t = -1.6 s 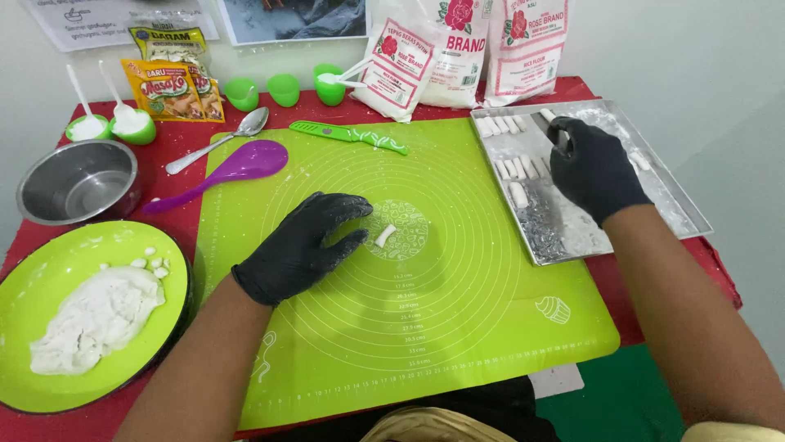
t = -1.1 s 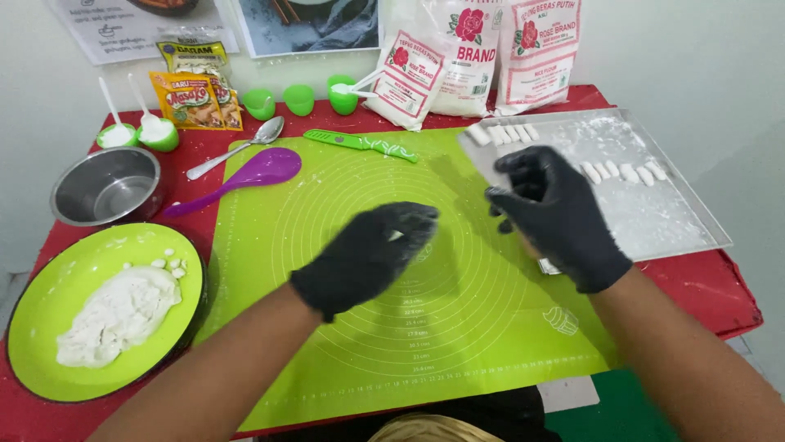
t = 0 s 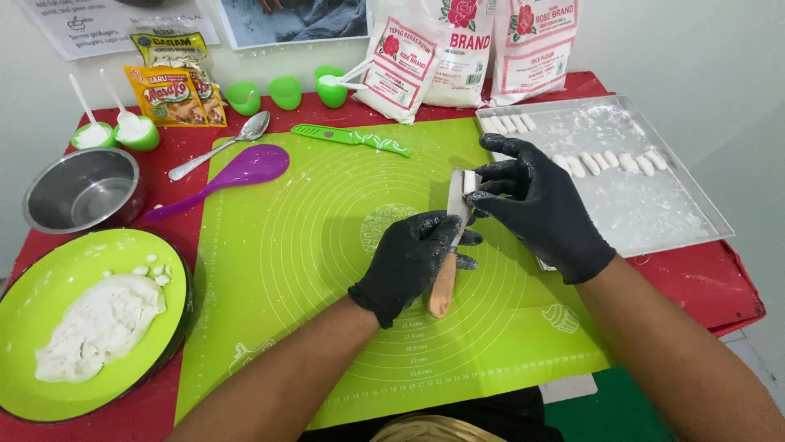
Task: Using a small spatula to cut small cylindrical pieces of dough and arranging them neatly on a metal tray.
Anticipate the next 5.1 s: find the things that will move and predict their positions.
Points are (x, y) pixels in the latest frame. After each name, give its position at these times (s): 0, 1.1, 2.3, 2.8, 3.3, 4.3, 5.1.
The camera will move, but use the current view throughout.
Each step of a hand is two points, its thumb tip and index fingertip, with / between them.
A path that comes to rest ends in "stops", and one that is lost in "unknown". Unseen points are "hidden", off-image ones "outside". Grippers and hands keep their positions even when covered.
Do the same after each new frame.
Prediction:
small white cylindrical dough piece: (470, 182) (494, 135) (525, 118) stops
left hand: (457, 216)/(457, 220) (474, 224)/(482, 229) (453, 224)/(468, 222) stops
right hand: (472, 202)/(488, 138) (507, 151)/(519, 103) (547, 124)/(540, 107) (545, 121)/(539, 108) (555, 120)/(552, 110) (543, 119)/(543, 117) (544, 120)/(542, 112)

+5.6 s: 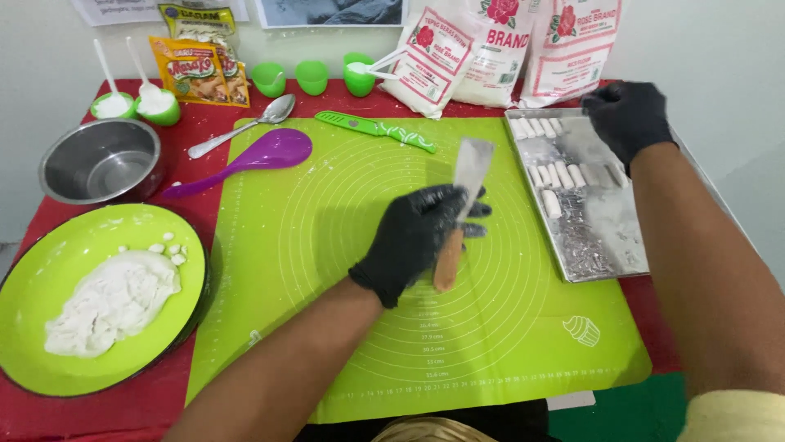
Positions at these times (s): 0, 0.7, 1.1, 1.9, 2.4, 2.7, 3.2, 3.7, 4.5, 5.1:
metal spatula with wooden handle: (460, 212) (417, 120) (501, 143) (462, 184) (460, 185) (462, 185) (459, 188) (467, 203) (464, 193) (469, 182)
left hand: (465, 198)/(480, 195) (371, 137)/(378, 106) (414, 104)/(415, 77) (410, 252)/(410, 197) (411, 252)/(411, 200) (410, 253)/(410, 202) (409, 252)/(408, 201) (403, 224)/(407, 195) (408, 225)/(411, 195) (406, 239)/(406, 200)
right hand: (583, 98)/(589, 108) (459, 137)/(441, 126) (545, 97)/(528, 123) (483, 135)/(484, 164) (476, 136)/(478, 165) (473, 133)/(475, 159) (474, 140)/(478, 168) (467, 146)/(478, 181) (482, 137)/(484, 164) (494, 129)/(492, 157)

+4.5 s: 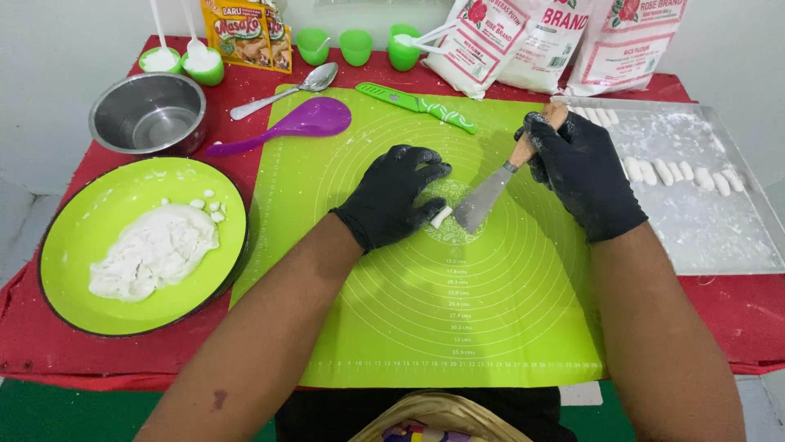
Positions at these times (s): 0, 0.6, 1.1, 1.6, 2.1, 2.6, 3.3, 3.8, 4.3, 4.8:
metal spatula with wooden handle: (505, 172) (510, 161) (499, 160) (491, 165) (488, 172) (487, 177) (492, 199) (490, 197) (508, 155) (460, 156)
small white cylindrical dough piece: (440, 216) (440, 216) (440, 216) (440, 216) (440, 216) (440, 217) (438, 220) (438, 218) (445, 152) (413, 114)
left hand: (442, 202)/(447, 171) (440, 215)/(442, 176) (438, 231)/(445, 177) (437, 232)/(446, 175) (439, 233)/(444, 177) (432, 226)/(440, 179) (429, 224)/(437, 182) (429, 223)/(436, 182) (413, 138)/(437, 126) (447, 139)/(447, 155)
right hand: (531, 115)/(530, 143) (544, 108)/(538, 137) (520, 109)/(523, 124) (508, 116)/(509, 133) (502, 122)/(507, 142) (500, 130)/(507, 143) (501, 210)/(500, 181) (498, 210)/(497, 183) (525, 170)/(525, 142) (463, 178)/(470, 145)

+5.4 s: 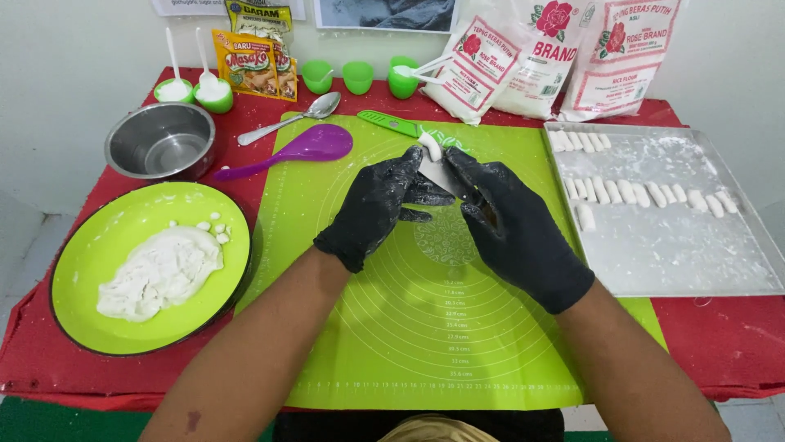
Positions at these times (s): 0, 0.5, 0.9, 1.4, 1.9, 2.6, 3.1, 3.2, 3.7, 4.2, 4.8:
metal spatula with wooden handle: (454, 187) (450, 190) (450, 192) (449, 194) (548, 126) (481, 199) (463, 200) (464, 202) (466, 210) stops
small white cylindrical dough piece: (430, 146) (428, 149) (428, 152) (428, 153) (541, 92) (474, 141) (468, 136) (470, 137) (479, 143) (486, 137) (630, 104)
left hand: (420, 151)/(434, 163) (425, 159)/(428, 165) (433, 161)/(432, 165) (405, 144)/(415, 157) (404, 149)/(430, 154) (467, 216)/(476, 200) (474, 212)/(463, 195) (476, 216)/(464, 201) (483, 228)/(474, 210) (484, 231)/(476, 218) (473, 232)/(473, 215)
right hand: (460, 201)/(450, 153) (455, 205)/(443, 160) (455, 206)/(442, 161) (457, 208)/(441, 164) (557, 155)/(555, 118) (488, 203)/(485, 167) (471, 174)/(499, 140) (480, 168)/(509, 125) (471, 160)/(496, 119) (483, 153)/(507, 112) (636, 111)/(641, 94)

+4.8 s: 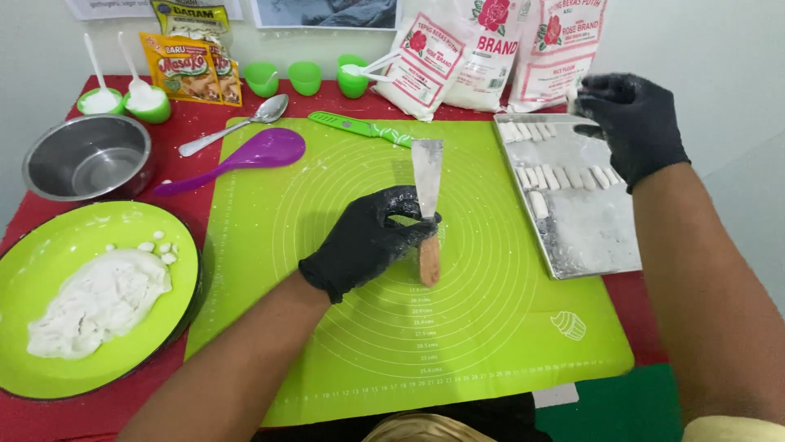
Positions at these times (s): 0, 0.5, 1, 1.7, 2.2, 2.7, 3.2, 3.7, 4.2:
small white cylindrical dough piece: (573, 93) (563, 126) (563, 127) (565, 127) (567, 127) (567, 127) (565, 127) stops
right hand: (579, 99)/(582, 83) (568, 127)/(569, 120) (575, 129)/(569, 118) (588, 127)/(573, 116) (591, 123)/(583, 121) (579, 122)/(582, 120) (573, 117)/(584, 129) (575, 124)/(579, 131) (572, 129)/(575, 127)

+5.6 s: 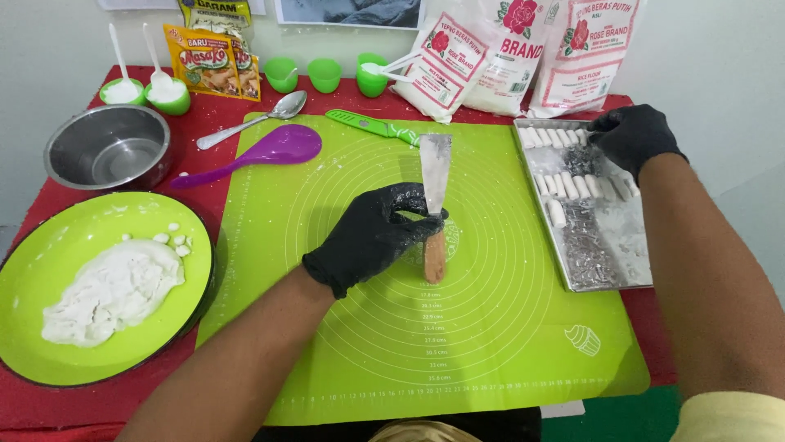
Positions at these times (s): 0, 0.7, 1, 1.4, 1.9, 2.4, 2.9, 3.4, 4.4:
metal spatula with wooden handle: (434, 207) (434, 208) (434, 207) (434, 208) (434, 207) (435, 207) (434, 206) (435, 206) (416, 180)
left hand: (439, 224)/(438, 211) (439, 224)/(441, 211) (440, 225)/(439, 211) (440, 225)/(439, 209) (439, 224)/(439, 209) (439, 223)/(442, 206) (440, 224)/(441, 207) (440, 225)/(441, 207) (434, 202)/(421, 192)
right hand: (592, 139)/(598, 128) (589, 147)/(592, 138) (586, 145)/(592, 143) (599, 143)/(597, 139) (591, 140)/(596, 131) (591, 144)/(589, 136) (589, 144)/(588, 135) (588, 147)/(591, 146) (496, 170)/(484, 152)

